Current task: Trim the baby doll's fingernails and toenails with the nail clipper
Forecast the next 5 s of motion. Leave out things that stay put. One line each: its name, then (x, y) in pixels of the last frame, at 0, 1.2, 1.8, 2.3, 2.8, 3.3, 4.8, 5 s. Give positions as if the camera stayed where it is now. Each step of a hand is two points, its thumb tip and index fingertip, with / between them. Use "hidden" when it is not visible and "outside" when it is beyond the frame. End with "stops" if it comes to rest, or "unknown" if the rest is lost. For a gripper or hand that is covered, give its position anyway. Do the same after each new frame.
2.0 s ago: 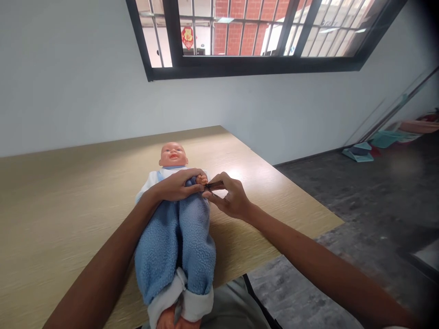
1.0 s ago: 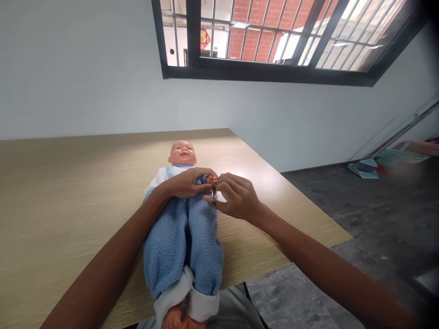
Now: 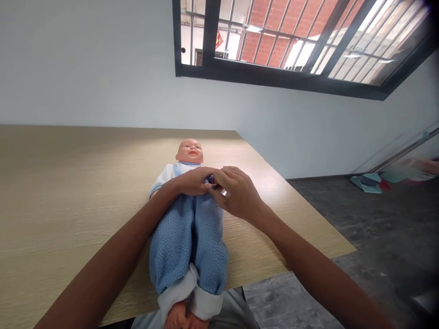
metal nail clipper: (224, 191) (226, 190) (227, 184) (233, 181) (228, 182) (228, 180) (227, 172) (227, 171)
left hand: (216, 188)/(218, 189) (225, 183)/(226, 186) (223, 183)/(225, 187) (224, 181)/(225, 186) (223, 182)/(224, 186) stops
right hand: (211, 184)/(215, 187) (219, 192)/(227, 194) (217, 185)/(224, 188) (219, 184)/(230, 183) (218, 183)/(229, 188) (218, 181)/(230, 186) (217, 176)/(228, 176) (214, 177)/(227, 176)

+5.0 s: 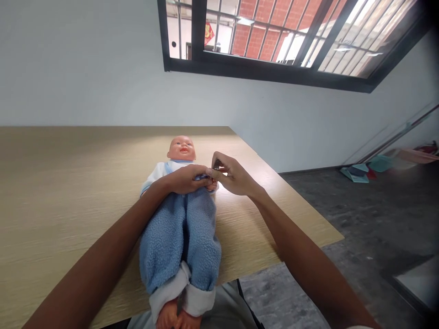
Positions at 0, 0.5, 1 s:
metal nail clipper: (217, 166) (222, 161) (235, 167)
baby doll in blue overalls: (182, 212) (182, 211) (183, 203)
left hand: (213, 180)/(213, 186) (214, 185)/(214, 190) (194, 261)/(211, 237)
right hand: (204, 173)/(217, 172) (213, 159)/(223, 164) (227, 168)/(236, 173)

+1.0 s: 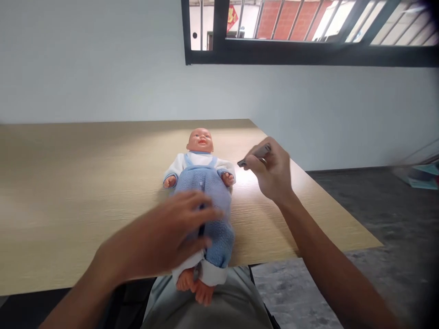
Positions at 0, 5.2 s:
metal nail clipper: (254, 157) (179, 277)
baby doll in blue overalls: (202, 190) (186, 193)
left hand: (210, 241)/(227, 222) (194, 268)/(197, 268)
right hand: (246, 158)/(255, 164) (149, 286)/(191, 290)

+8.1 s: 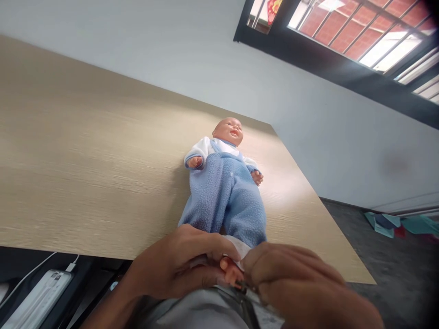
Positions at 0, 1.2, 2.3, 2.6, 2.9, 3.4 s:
metal nail clipper: hidden (225, 233) (261, 251) (258, 263) (257, 270) (266, 268)
left hand: (231, 281)/(240, 271) (221, 264)/(211, 272) (204, 263)/(226, 280) (204, 274)/(230, 295) (208, 279)/(224, 297) (232, 275)/(233, 296)

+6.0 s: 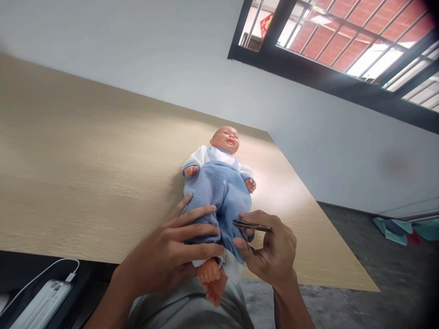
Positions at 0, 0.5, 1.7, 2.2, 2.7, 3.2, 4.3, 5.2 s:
metal nail clipper: (250, 228) (253, 224) (231, 282) (229, 278) (230, 284) (228, 282) (231, 284) (222, 283)
left hand: (209, 259)/(226, 252) (222, 263)/(229, 239) (224, 257)/(230, 240) (223, 253)/(230, 239) (221, 253)/(230, 239) (222, 254)/(230, 238) (218, 255)/(232, 241) (222, 254)/(232, 240)
right hand: (233, 236)/(245, 220) (239, 237)/(247, 220) (229, 278)/(230, 303) (231, 274)/(232, 304) (238, 276)/(232, 305) (229, 276)/(230, 300) (230, 289)/(231, 301) (232, 282)/(222, 291)

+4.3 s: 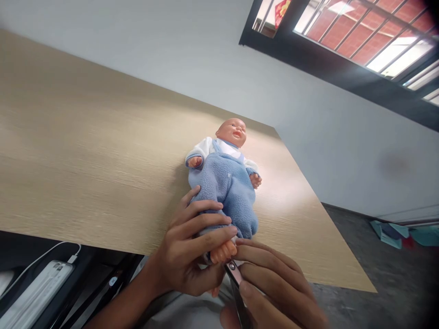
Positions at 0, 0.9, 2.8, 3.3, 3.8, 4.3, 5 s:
metal nail clipper: (236, 281) (226, 278) (220, 278) (218, 278) (248, 284) (230, 159) (222, 148)
baby doll in blue overalls: (224, 184) (223, 183) (224, 184) (223, 184) (223, 185) (221, 196) (225, 197)
left hand: (222, 249)/(237, 236) (225, 248)/(237, 235) (221, 247)/(236, 234) (224, 247)/(236, 234) (227, 267)/(235, 251) (220, 303)/(231, 272) (198, 170)/(204, 163)
right hand: (234, 285)/(236, 298) (236, 278)/(226, 286) (227, 277)/(221, 286) (219, 281)/(219, 295) (249, 295)/(254, 298) (227, 177)/(226, 167) (225, 146)/(220, 151)

